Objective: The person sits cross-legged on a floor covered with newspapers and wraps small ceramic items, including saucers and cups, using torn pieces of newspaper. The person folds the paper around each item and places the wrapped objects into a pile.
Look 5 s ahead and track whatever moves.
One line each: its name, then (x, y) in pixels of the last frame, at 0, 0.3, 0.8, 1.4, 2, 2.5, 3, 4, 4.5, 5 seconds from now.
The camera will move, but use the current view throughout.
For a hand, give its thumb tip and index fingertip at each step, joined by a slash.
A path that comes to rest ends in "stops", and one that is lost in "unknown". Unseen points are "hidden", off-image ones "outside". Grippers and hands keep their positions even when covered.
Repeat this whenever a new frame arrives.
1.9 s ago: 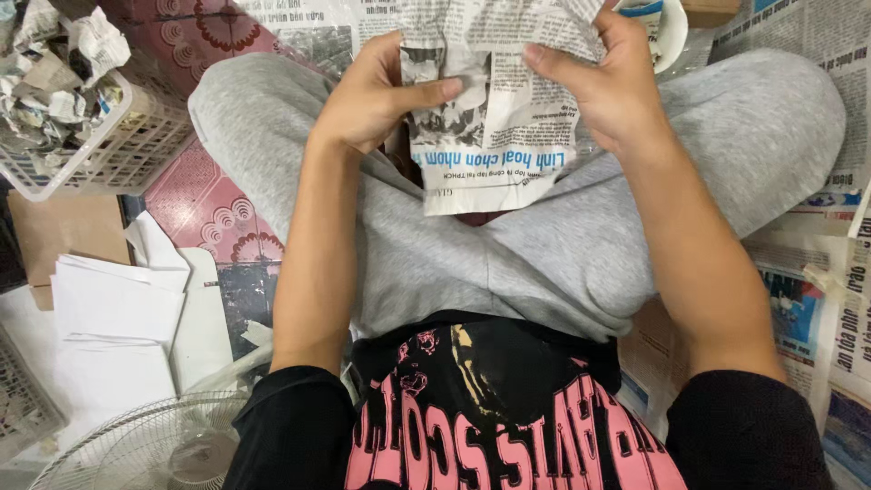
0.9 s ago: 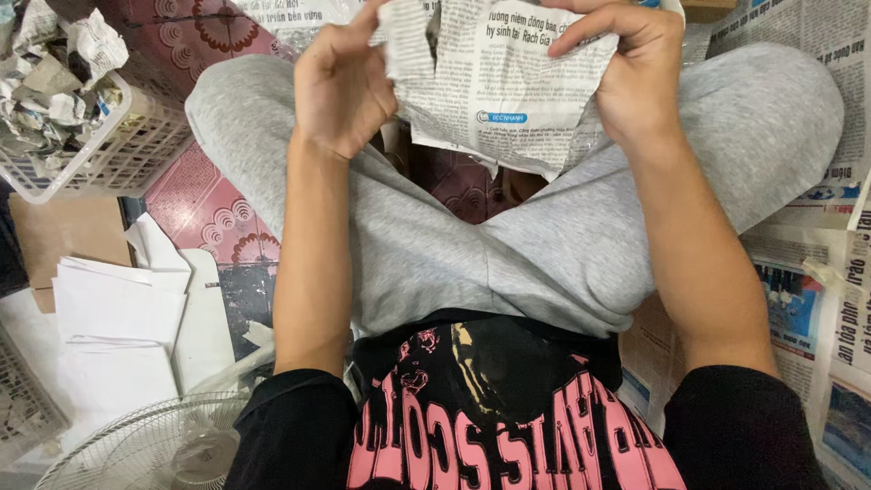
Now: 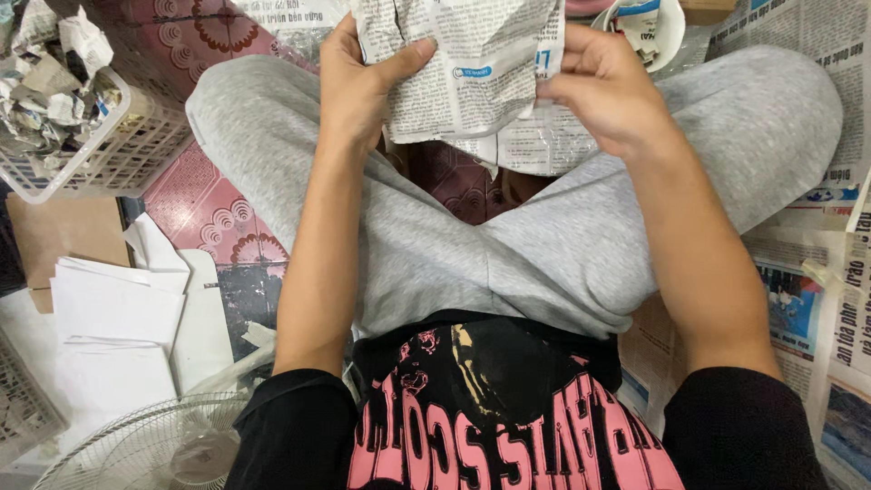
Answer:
torn newspaper piece with blue headline: (460, 57) (475, 63) (486, 66) (492, 114) (486, 73) (485, 73) (491, 77) (512, 31) (485, 23) (489, 78)
left hand: (428, 48)/(410, 12) (440, 55)/(422, 12) (442, 65)/(443, 35) (421, 63)/(448, 33) (431, 39)/(450, 51) (427, 56)/outside (423, 48)/outside (447, 45)/(449, 63) (428, 30)/outside (473, 58)/(489, 48)
right hand: (537, 81)/(520, 33) (516, 76)/(517, 34) (528, 67)/(529, 36) (522, 91)/(520, 59) (527, 80)/(528, 29) (571, 30)/outside (542, 88)/(519, 75) (559, 26)/(546, 32) (535, 48)/(534, 38) (533, 86)/(543, 13)

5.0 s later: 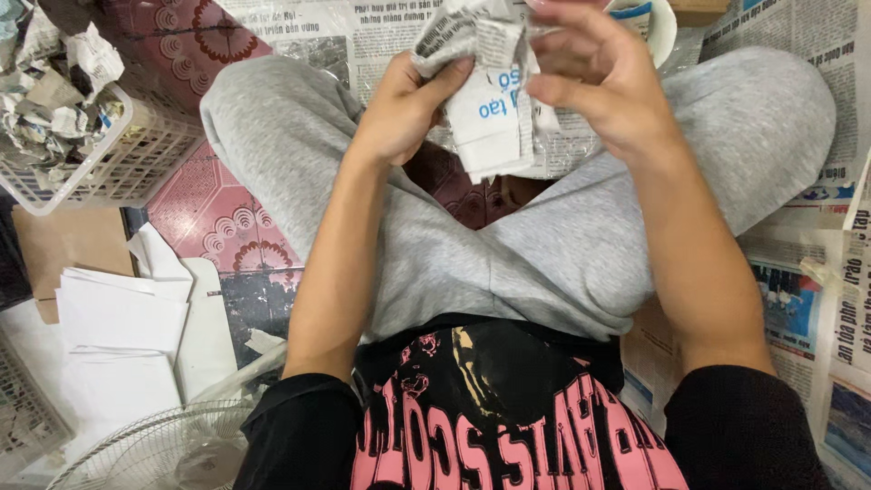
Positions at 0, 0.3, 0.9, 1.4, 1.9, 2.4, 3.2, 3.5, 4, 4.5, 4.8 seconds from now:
torn newspaper piece with blue headline: (483, 84) (507, 88) (503, 98) (506, 107) (503, 105) (503, 81) (519, 76) (518, 72) (522, 73) (518, 67) (528, 66)
left hand: (467, 65)/(483, 56) (476, 90)/(474, 44) (425, 27)/(496, 44) (448, 104)/(480, 21) (444, 82)/(482, 70) (479, 70)/(480, 53) (507, 110)/(505, 37) (497, 93)/(500, 48) (479, 78)/(484, 46) (495, 100)/(497, 47) (492, 85)/(494, 59)
right hand: (526, 92)/(534, 21) (534, 88)/(533, 35) (558, 77)/(544, 83) (560, 76)/(546, 82) (560, 79)/(544, 85) (535, 83)/(533, 58) (527, 94)/(528, 54) (538, 85)/(539, 55) (517, 106)/(525, 29) (532, 101)/(535, 49) (541, 78)/(543, 49)

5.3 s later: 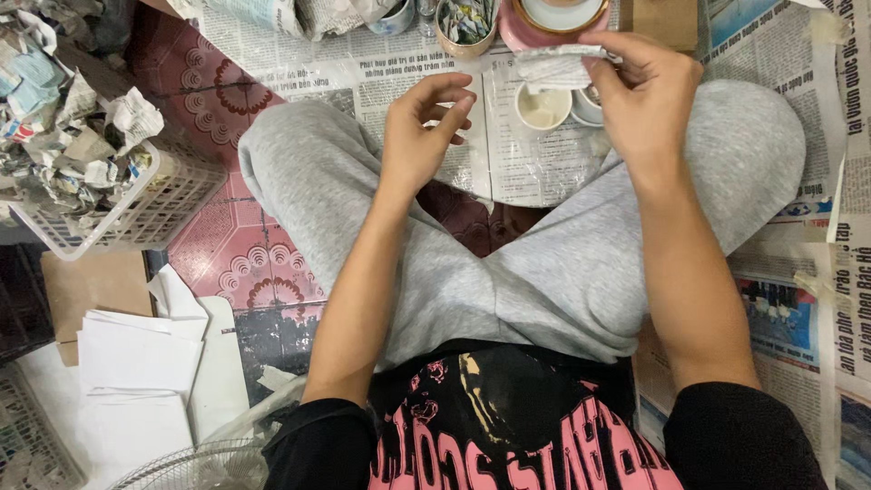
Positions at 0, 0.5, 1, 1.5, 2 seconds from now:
torn newspaper piece with blue headline: (561, 65) (544, 99) (538, 97) (533, 82) (533, 74)
small white ceramic cup: (543, 106) (543, 106) (561, 104) (559, 92) (551, 85)
left hand: (470, 104)/(471, 78) (505, 140)/(502, 98) (526, 146)/(520, 84) (512, 133)/(504, 69) (510, 128)/(501, 58)
right hand: (586, 64)/(583, 37) (555, 90)/(555, 75) (538, 118)/(535, 114) (518, 131)/(522, 97) (512, 127)/(525, 89)

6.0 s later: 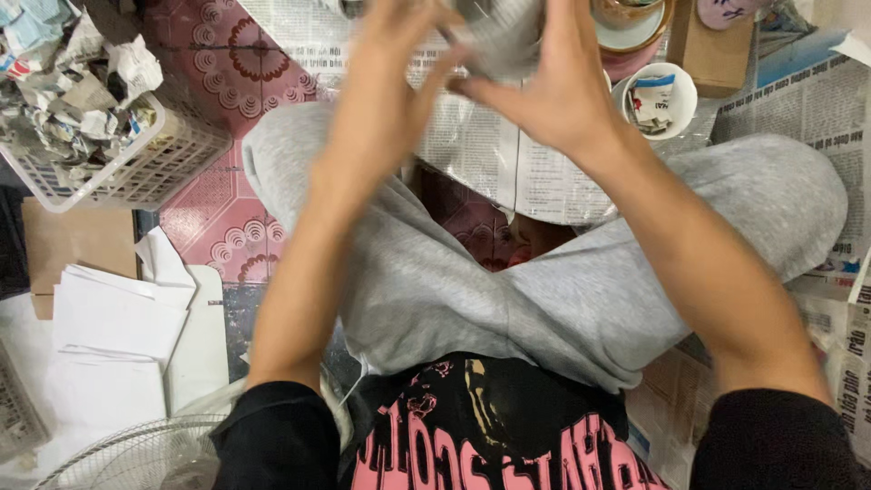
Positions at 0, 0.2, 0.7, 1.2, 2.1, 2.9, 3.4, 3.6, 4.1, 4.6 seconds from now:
newspaper sheet with light blue panel: (497, 30) (585, 68) (568, 112) (539, 131) (498, 109) (444, 124) (370, 109) (360, 108) (351, 90) (376, 111)
left hand: (458, 59)/(449, 34) (542, 130)/(530, 64) (528, 159)/(533, 80) (488, 144)/(522, 117) (473, 109)/(446, 85) (417, 121)/(426, 101) (297, 107)/(314, 91) (275, 104)/(298, 82) (237, 90)/(265, 52) (242, 101)/(280, 56)
right hand: (477, 91)/outside (534, 119)/(574, 40) (583, 138)/(571, 87) (520, 178)/(558, 87) (563, 133)/(535, 103) (551, 127)/(536, 106) (512, 165)/(519, 106) (498, 179)/(523, 108) (498, 170)/(543, 98) (509, 168)/(547, 85)

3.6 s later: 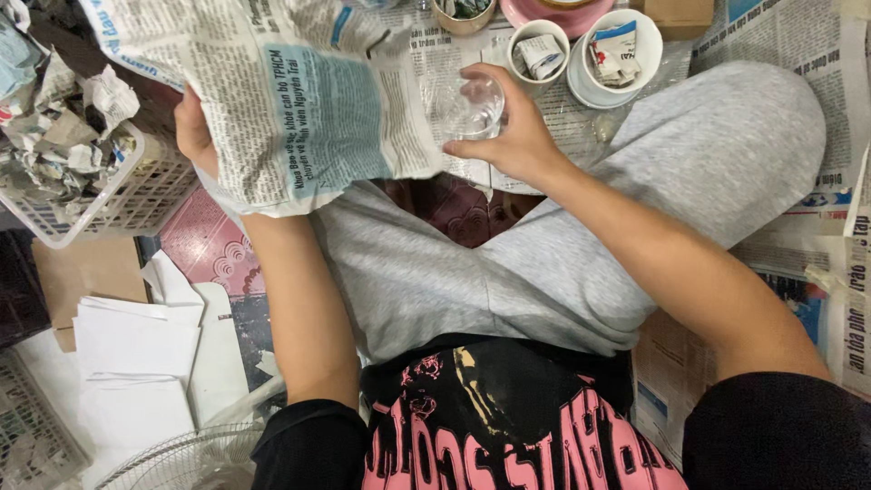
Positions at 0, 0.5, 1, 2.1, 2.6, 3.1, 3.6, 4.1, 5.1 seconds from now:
newspaper sheet with light blue panel: (293, 98) (283, 80) (312, 99) (460, 45) (454, 45) (448, 45) (460, 111) (485, 183) (459, 169)
left hand: (200, 107)/(219, 80) (160, 97)/(179, 53) (166, 108)/(196, 55) (410, 10)/outside unknown
right hand: (450, 152)/(464, 73) (452, 142)/(483, 58) (461, 139)/(481, 43) unknown

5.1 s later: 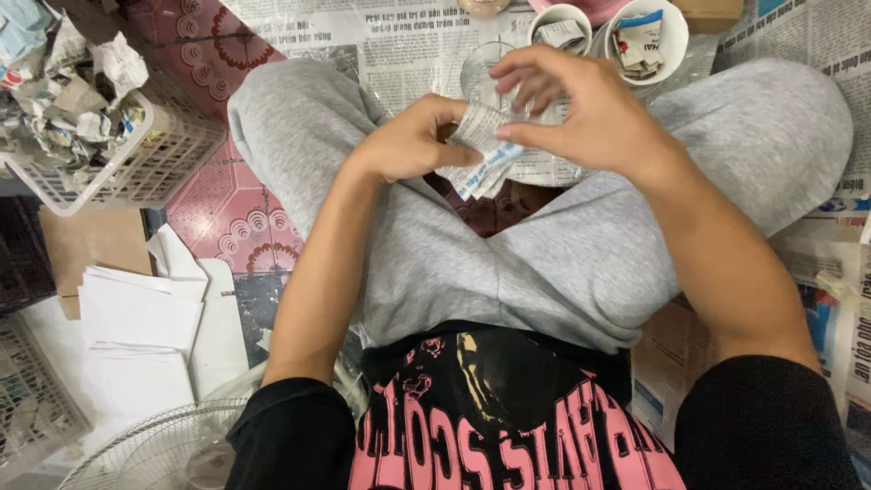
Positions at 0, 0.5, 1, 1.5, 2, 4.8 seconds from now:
newspaper sheet with light blue panel: (483, 150) (493, 84) (505, 53) (496, 89) (497, 65) (499, 72)
left hand: (479, 160)/(497, 134) (473, 106)/(470, 73) (468, 81)/(469, 66) (491, 132)/(473, 39) (503, 110)/(479, 32) (286, 42)/outside
right hand: (505, 134)/(501, 83) (525, 112)/(513, 59) (534, 60)/(531, 26) (494, 80)/(503, 59) (497, 82)/(506, 71) (300, 22)/(307, 24)

